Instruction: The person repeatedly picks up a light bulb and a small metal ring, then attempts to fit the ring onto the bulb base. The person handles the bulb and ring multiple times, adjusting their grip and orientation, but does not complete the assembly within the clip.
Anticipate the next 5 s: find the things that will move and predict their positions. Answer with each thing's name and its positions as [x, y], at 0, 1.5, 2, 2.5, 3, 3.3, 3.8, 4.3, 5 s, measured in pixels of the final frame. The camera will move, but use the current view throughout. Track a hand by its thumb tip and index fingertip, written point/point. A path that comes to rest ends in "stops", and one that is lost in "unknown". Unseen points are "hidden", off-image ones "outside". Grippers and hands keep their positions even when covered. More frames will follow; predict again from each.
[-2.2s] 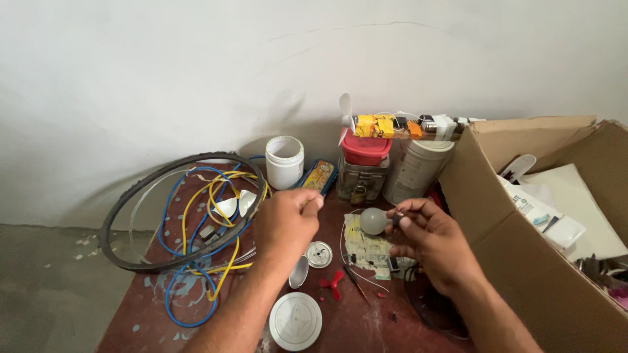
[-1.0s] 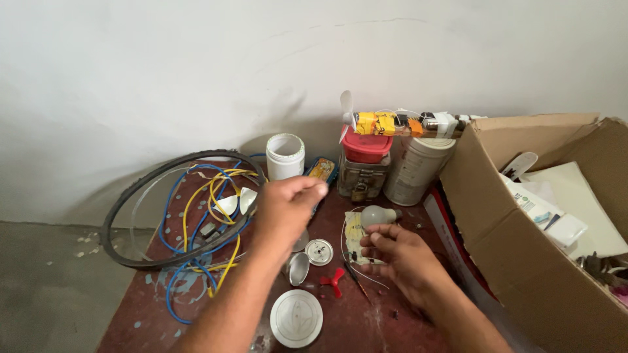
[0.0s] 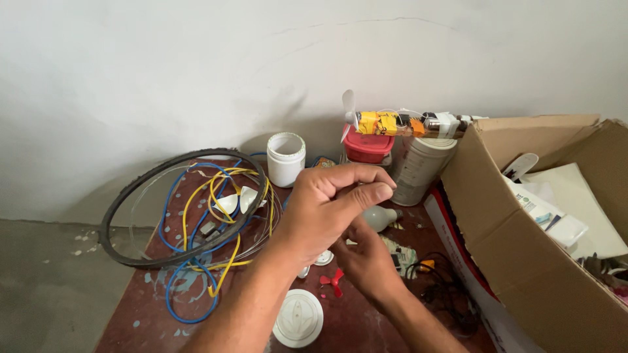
thin copper wire: hidden [350, 181] [349, 187] [348, 194] hidden hidden hidden [376, 221] [371, 211]
left hand: [386, 191]/[391, 185] [284, 141]/[291, 132] [392, 215]/[398, 211] [328, 131]/[345, 138] [157, 150]/[169, 145] [236, 185]/[234, 179] [312, 181]/[309, 157] [363, 206]/[357, 207] [340, 204]/[332, 207]
right hand: [329, 237]/[329, 214] [410, 211]/[406, 213] [392, 203]/[388, 195] [345, 249]/[342, 246] [387, 222]/[385, 223] [398, 215]/[395, 219] [388, 223]/[387, 226] [390, 237]/[396, 241] [406, 217]/[394, 224]

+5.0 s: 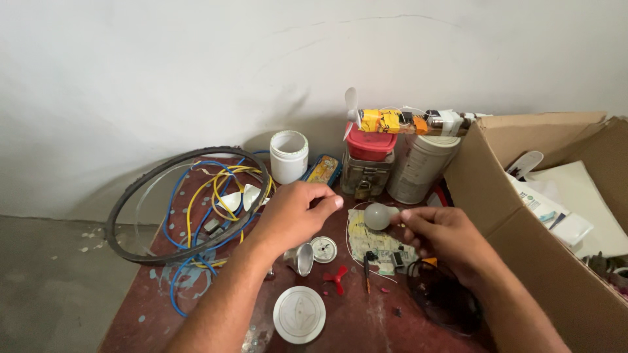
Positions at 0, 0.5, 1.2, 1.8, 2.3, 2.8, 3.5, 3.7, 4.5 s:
thin copper wire: [371, 209] [344, 184] [325, 186] hidden hidden hidden hidden hidden [376, 222]
left hand: [340, 201]/[332, 205] [274, 143]/[284, 155] [254, 147]/[265, 155] [222, 139]/[237, 149] [191, 147]/[201, 149] [164, 144]/[180, 152] [271, 191]/[266, 166] [287, 232]/[308, 204] [370, 220]/[368, 217]
right hand: [407, 215]/[395, 222] [401, 229]/[408, 242] [392, 219]/[386, 228] [383, 222]/[385, 236] [389, 239]/[394, 245] [406, 218]/[404, 236] [406, 216]/[393, 213] [404, 216]/[391, 215] [391, 225]/[382, 214]

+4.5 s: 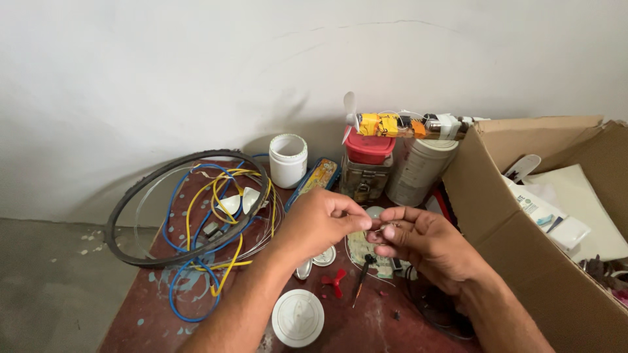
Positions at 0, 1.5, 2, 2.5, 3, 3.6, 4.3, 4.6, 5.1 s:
small metal motor rotor: [381, 228] [397, 212] [400, 213] [399, 213] [408, 209] [410, 212] [420, 211] [418, 211] [424, 210]
thin copper wire: [374, 227] [371, 210] [372, 201] [362, 198] [362, 197] [353, 192] [346, 190] [344, 188] hidden
left hand: [368, 224]/[365, 221] [350, 207]/[349, 206] [343, 188]/[342, 187] [323, 180]/[322, 179] [311, 177]/[308, 177] [288, 170]/[287, 167] [267, 163]/[262, 160] [259, 161]/[254, 161] [241, 160]/[236, 162]
right hand: [388, 229]/[380, 219] [403, 215]/[393, 205] [399, 219]/[397, 211] [404, 215]/[396, 207] [410, 213]/[409, 205] [410, 219]/[414, 211] [418, 215]/[422, 209] [424, 213]/[417, 203] [424, 213]/[424, 206]

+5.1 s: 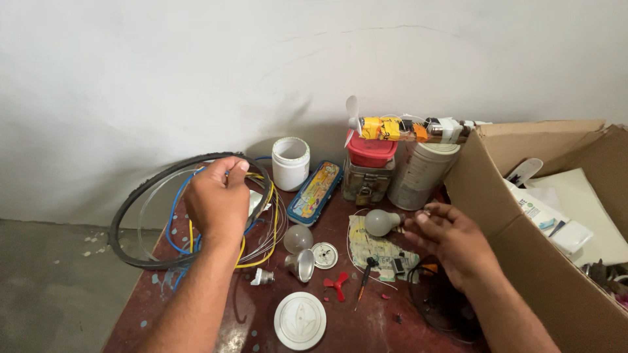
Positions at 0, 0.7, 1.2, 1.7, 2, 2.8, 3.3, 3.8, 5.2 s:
small metal motor rotor: [425, 213] [433, 213] [420, 219] [385, 220] [384, 219] [387, 222] [391, 218] [397, 214] [395, 219]
left hand: [243, 163]/[238, 165] [217, 162]/[212, 163] [218, 168]/[212, 169] [293, 191]/[293, 162] [376, 215]/[368, 225] [376, 223]/[374, 220] [377, 224]/[376, 222] [368, 215]/[368, 211] [358, 205]/[358, 203]
right hand: [425, 216]/[425, 209] [433, 217]/[432, 207] [424, 222]/[417, 212] [390, 226]/[384, 212] [385, 225]/[377, 211] [391, 227]/[385, 215] [390, 226]/[391, 214] [404, 218]/[398, 203] [395, 226]/[395, 213]

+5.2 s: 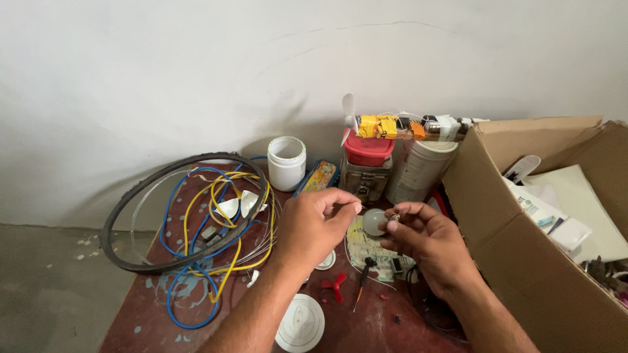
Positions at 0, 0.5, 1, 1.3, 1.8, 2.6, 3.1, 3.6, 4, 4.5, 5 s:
small metal motor rotor: [394, 219] [399, 211] [403, 209] [400, 213] [399, 215] [405, 211] [396, 218] [403, 215] [399, 216] [415, 214] [411, 214]
thin copper wire: [376, 211] [375, 208] [375, 206] [373, 207] [368, 204] [363, 200] [350, 200] [349, 197] [338, 194] hidden hidden
left hand: [358, 206]/[357, 203] [354, 204]/[353, 203] [350, 202]/[348, 201] [349, 198]/[344, 198] [338, 195]/[334, 194] [320, 189]/[317, 187] [302, 183]/[298, 185] [291, 177]/[285, 175] [271, 170]/[266, 170] [248, 164]/[243, 163] [233, 166]/[227, 165]
right hand: [394, 225]/[395, 212] [405, 217]/[403, 203] [410, 215]/[408, 203] [406, 217]/[402, 201] [402, 219]/[398, 206] [409, 216]/[407, 202] [401, 223]/[390, 207] [407, 218]/[404, 212] [405, 223]/[397, 213] [414, 215]/[413, 208] [418, 215]/[405, 205]

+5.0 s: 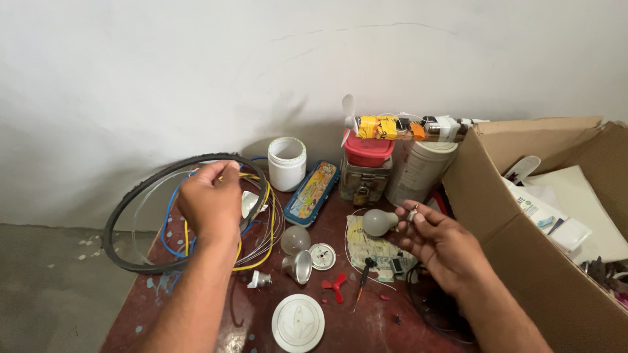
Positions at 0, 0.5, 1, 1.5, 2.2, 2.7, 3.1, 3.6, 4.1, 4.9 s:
small metal motor rotor: [411, 215] [416, 213] [427, 211] [436, 210] [404, 218] [383, 222] [385, 225] [392, 218] [401, 211] [410, 207]
thin copper wire: hidden hidden hidden hidden hidden hidden [378, 224] [381, 216] [379, 205] [367, 198]
left hand: [234, 166]/[228, 165] [216, 164]/[214, 163] [205, 171]/[203, 169] [184, 175]/[186, 176] [211, 184]/[202, 151] [380, 220]/[380, 217] [373, 226]/[370, 224] [374, 213]/[375, 211] [360, 202]/[360, 200] [324, 183]/[321, 187]
right hand: [418, 215]/[404, 205] [420, 215]/[411, 210] [426, 213]/[426, 208] [442, 211]/[432, 206] [401, 219]/[400, 211] [384, 228]/[378, 219] [387, 230]/[379, 217] [392, 221]/[390, 211] [399, 215]/[394, 207] [416, 210]/[408, 203]

